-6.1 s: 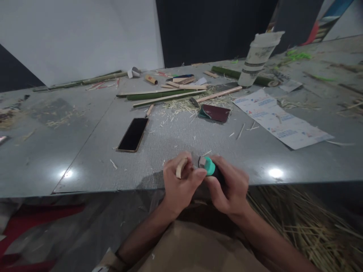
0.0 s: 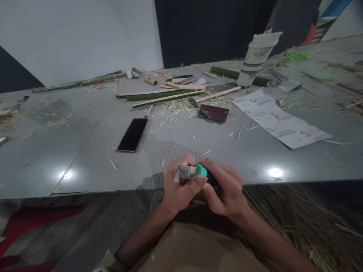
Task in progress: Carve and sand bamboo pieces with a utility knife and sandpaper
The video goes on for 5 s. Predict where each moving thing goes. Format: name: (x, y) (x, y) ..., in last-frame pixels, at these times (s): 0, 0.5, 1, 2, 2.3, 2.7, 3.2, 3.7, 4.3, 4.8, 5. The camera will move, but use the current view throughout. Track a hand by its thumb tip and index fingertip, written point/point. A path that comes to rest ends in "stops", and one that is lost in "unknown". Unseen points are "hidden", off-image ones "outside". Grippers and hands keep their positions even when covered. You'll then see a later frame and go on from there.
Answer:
teal and black utility knife: (201, 171) (206, 163) (200, 169) (216, 162) (216, 163) (216, 162) (214, 163) (217, 161) (203, 166) stops
short flat bamboo piece: (178, 175) (183, 181) (177, 173) (177, 158) (181, 159) (183, 160) (182, 164) (181, 167) (180, 155) (178, 156) (177, 155)
left hand: (202, 175)/(194, 180) (203, 166)/(190, 184) (199, 172)/(191, 176) (188, 151)/(185, 154) (187, 146)/(189, 154) (187, 145)/(195, 155) (181, 146)/(187, 152) (181, 149)/(187, 158) (206, 172)/(187, 167) (200, 172)/(186, 168) (203, 171)/(187, 166)
right hand: (199, 182)/(196, 176) (202, 173)/(199, 168) (198, 181)/(197, 174) (208, 169)/(206, 166) (208, 170)/(206, 166) (207, 170)/(206, 164) (206, 172)/(206, 166) (209, 170)/(207, 165) (199, 175)/(198, 164) stops

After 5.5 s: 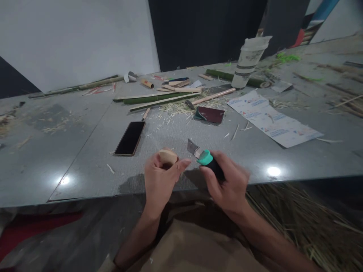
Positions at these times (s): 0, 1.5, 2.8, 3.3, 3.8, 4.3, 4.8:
teal and black utility knife: (206, 158) (198, 166) (203, 166) (199, 167) (200, 166) (203, 165) (195, 168)
short flat bamboo piece: (167, 158) (172, 157) (172, 163) (174, 162) (174, 160) (171, 165) (173, 156)
left hand: (189, 158)/(173, 172) (196, 168)/(184, 164) (197, 168)/(182, 174) (197, 169)/(186, 169) (197, 165)/(187, 166) (197, 167)/(182, 169) (195, 174)/(178, 168)
right hand: (200, 166)/(201, 159) (196, 175)/(195, 165) (198, 173)/(199, 161) (196, 176)/(196, 164) (196, 173)/(197, 162) (199, 174)/(199, 162) (193, 177)/(193, 165)

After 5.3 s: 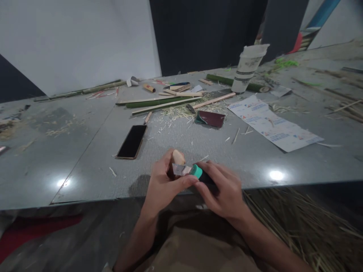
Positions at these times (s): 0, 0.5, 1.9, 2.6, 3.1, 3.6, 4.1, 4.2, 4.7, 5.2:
teal and black utility knife: (196, 172) (198, 168) (198, 171) (200, 169) (201, 168) (201, 162) (202, 160) (202, 160) (221, 156) (219, 139)
short flat bamboo piece: (178, 159) (178, 158) (186, 158) (189, 156) (189, 155) (187, 150) (187, 149) (187, 149) (170, 155) (175, 137)
left hand: (199, 175)/(180, 172) (197, 167)/(180, 172) (199, 173)/(197, 161) (195, 167)/(199, 151) (194, 164)/(199, 157) (194, 159)/(194, 149) (193, 155)/(195, 153) (193, 154)/(195, 151) (164, 144)/(184, 143) (177, 123)/(179, 118)
right hand: (196, 180)/(194, 168) (195, 175)/(197, 165) (197, 179)/(195, 167) (196, 176)/(198, 163) (196, 176)/(198, 163) (197, 169)/(199, 158) (198, 167)/(200, 158) (198, 166)/(200, 157) (212, 162)/(218, 152) (215, 144)/(214, 143)

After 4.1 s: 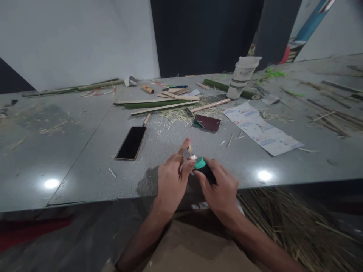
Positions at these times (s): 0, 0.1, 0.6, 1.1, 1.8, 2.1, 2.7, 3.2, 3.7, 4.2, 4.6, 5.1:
teal and black utility knife: (200, 163) (201, 163) (217, 159) (216, 144) (196, 137) (195, 135) (194, 138) (194, 139) (194, 140) (194, 139) (194, 142) (191, 146)
short flat bamboo piece: (187, 153) (187, 152) (171, 158) (176, 141) (179, 145) (179, 145) (179, 146) (181, 148) (180, 147) (181, 147) (181, 146) (180, 143)
left hand: (193, 158)/(194, 156) (193, 158)/(194, 154) (166, 148)/(184, 147) (178, 128)/(179, 123) (181, 136)/(193, 131) stops
right hand: (196, 169)/(198, 161) (196, 169)/(198, 160) (209, 165)/(215, 156) (212, 149)/(211, 148) (191, 142)/(198, 136) (190, 142)/(197, 136) (188, 143)/(195, 137) (187, 143)/(196, 139) (187, 144)/(196, 140) (188, 144)/(196, 140) (188, 146)/(196, 143) (188, 151)/(194, 144)

